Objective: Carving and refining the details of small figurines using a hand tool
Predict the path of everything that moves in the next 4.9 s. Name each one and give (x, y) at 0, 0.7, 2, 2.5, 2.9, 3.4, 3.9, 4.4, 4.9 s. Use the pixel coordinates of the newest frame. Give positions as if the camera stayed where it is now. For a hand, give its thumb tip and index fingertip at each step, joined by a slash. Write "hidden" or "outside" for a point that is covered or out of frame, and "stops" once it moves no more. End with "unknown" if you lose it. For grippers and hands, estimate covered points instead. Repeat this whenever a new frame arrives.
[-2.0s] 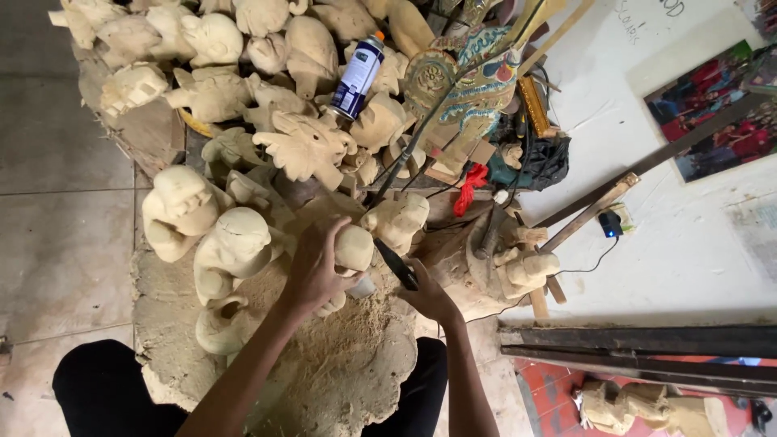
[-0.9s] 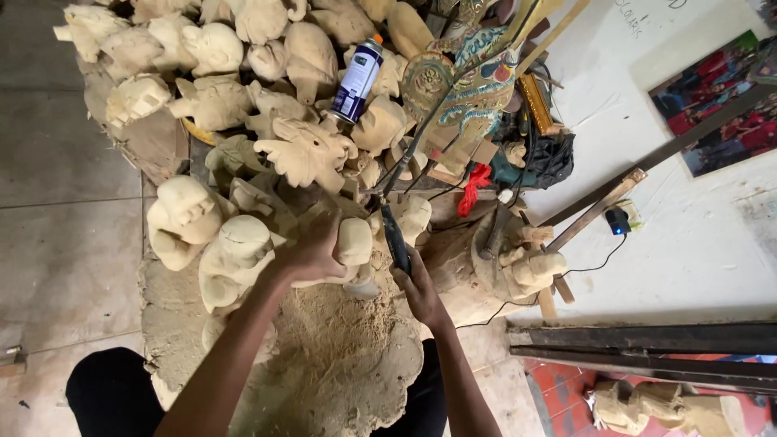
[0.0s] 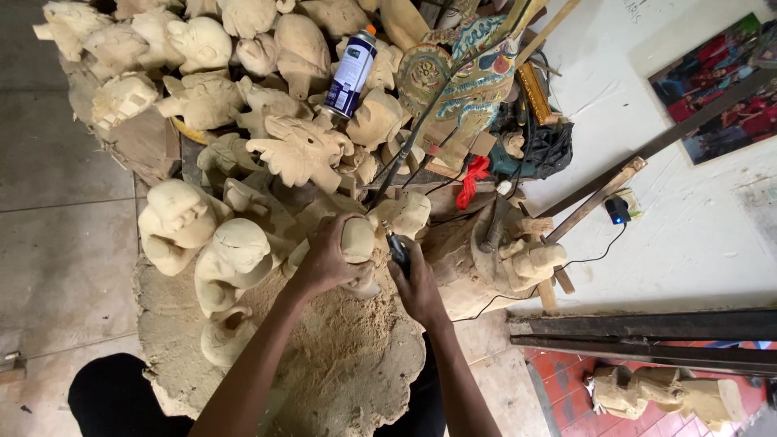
black corded rotary carving tool: (398, 252) (400, 244) (397, 244) (403, 258) (399, 261) (389, 276) (378, 271) (381, 264) (374, 269)
left hand: (366, 271)/(357, 216) (366, 265)/(358, 216) (370, 269)/(361, 221) (366, 268)/(358, 219) (367, 269)/(356, 219) (368, 274)/(359, 218) (361, 252)/(348, 199) (370, 255)/(366, 205) (368, 254)/(366, 200)
right hand: (388, 268)/(393, 244) (389, 250)/(383, 233) (384, 249)/(378, 243) (392, 267)/(388, 252) (389, 270)/(386, 253) (381, 283)/(383, 277) (368, 274)/(370, 271) (373, 266)/(373, 268) (367, 272)/(368, 269)

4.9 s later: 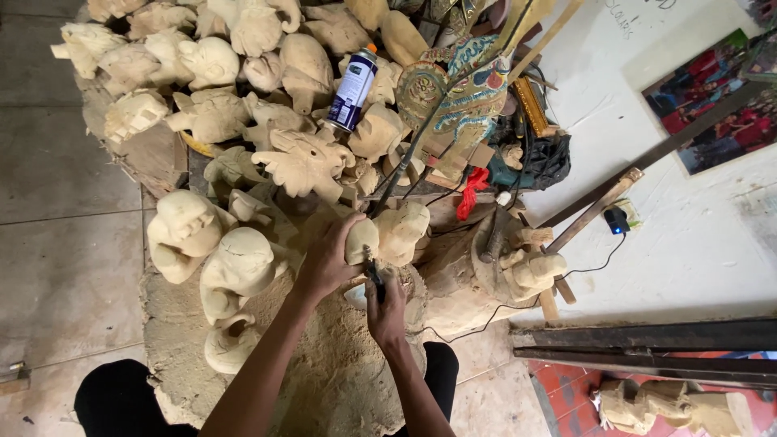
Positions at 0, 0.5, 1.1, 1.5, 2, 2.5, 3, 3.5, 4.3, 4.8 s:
right hand: (368, 280)/(369, 278) (369, 280)/(371, 276) (372, 279)/(373, 272) (378, 274)/(375, 271) (369, 267)/(370, 261) (362, 275)/(364, 273) (365, 273)/(365, 269) (360, 275)/(362, 269) (367, 272)/(365, 271) (370, 264)/(370, 264)

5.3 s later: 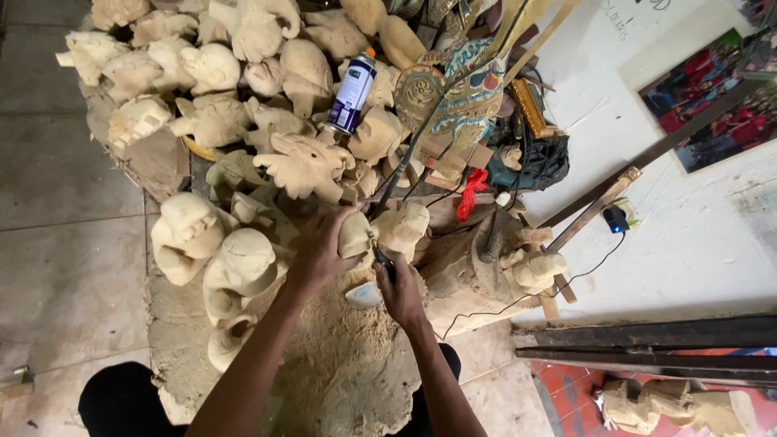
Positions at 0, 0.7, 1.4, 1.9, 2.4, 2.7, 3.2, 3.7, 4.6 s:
right hand: (377, 265)/(377, 263) (360, 273)/(362, 264) (362, 272)/(362, 261) (374, 264)/(379, 254) (372, 262)/(376, 249) (375, 261)/(378, 247) (373, 262)/(373, 253) (367, 270)/(365, 260) (371, 276)/(371, 263)

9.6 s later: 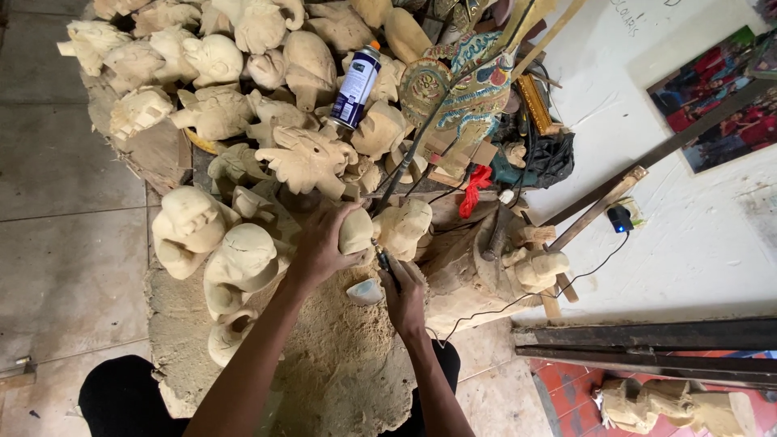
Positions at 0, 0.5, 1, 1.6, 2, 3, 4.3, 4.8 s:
black corded rotary carving tool: (386, 266) (385, 266) (382, 267) (387, 255) (385, 253) (387, 232) (396, 262) (392, 266)
left hand: (367, 254)/(363, 201) (364, 255)/(361, 204) (363, 256)/(360, 204) (364, 255)/(361, 204) (366, 255)/(362, 204) (366, 251)/(352, 204) (360, 260)/(355, 200) (371, 261)/(339, 212)
right hand: (380, 272)/(382, 258) (379, 271)/(381, 256) (375, 270)/(379, 252) (377, 261)/(382, 254) (376, 260)/(379, 253) (373, 238)/(372, 227) (388, 269)/(390, 255) (383, 269)/(386, 257)

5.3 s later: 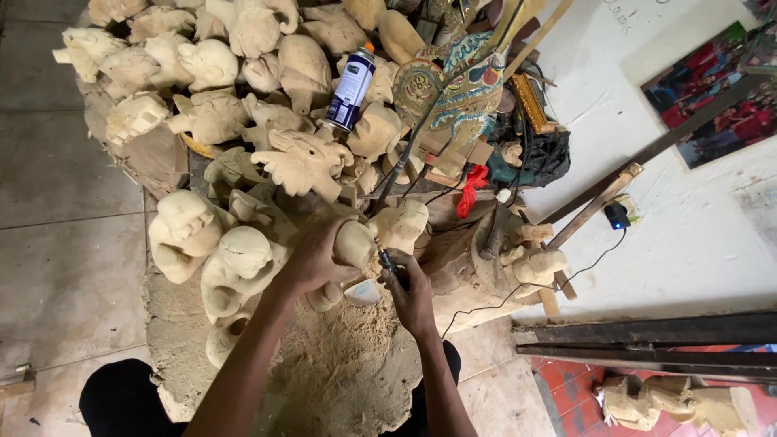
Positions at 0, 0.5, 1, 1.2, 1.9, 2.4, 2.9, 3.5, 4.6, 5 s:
small pale wooden figurine: (351, 249) (347, 240) (354, 235) (350, 231) stops
black corded rotary carving tool: (392, 267) (391, 264) (387, 252) (384, 250) (381, 244) (380, 246) (377, 252) (373, 255) (379, 245) (373, 255)
left hand: (358, 278)/(354, 220) (363, 255)/(330, 215) (371, 245)/(350, 212) (363, 240)/(341, 212) (362, 240)/(334, 213) (364, 238)/(336, 211) (367, 237)/(336, 210) (356, 236)/(334, 213) (364, 236)/(337, 211) (358, 238)/(335, 212)
right hand: (383, 271)/(386, 260) (383, 267)/(387, 255) (380, 254)/(382, 241) (377, 251)/(378, 240) (374, 244)/(372, 243) (374, 247)/(373, 249) (368, 250)/(367, 247) (362, 251)/(360, 249) (373, 242)/(370, 240) (370, 255)/(365, 255)

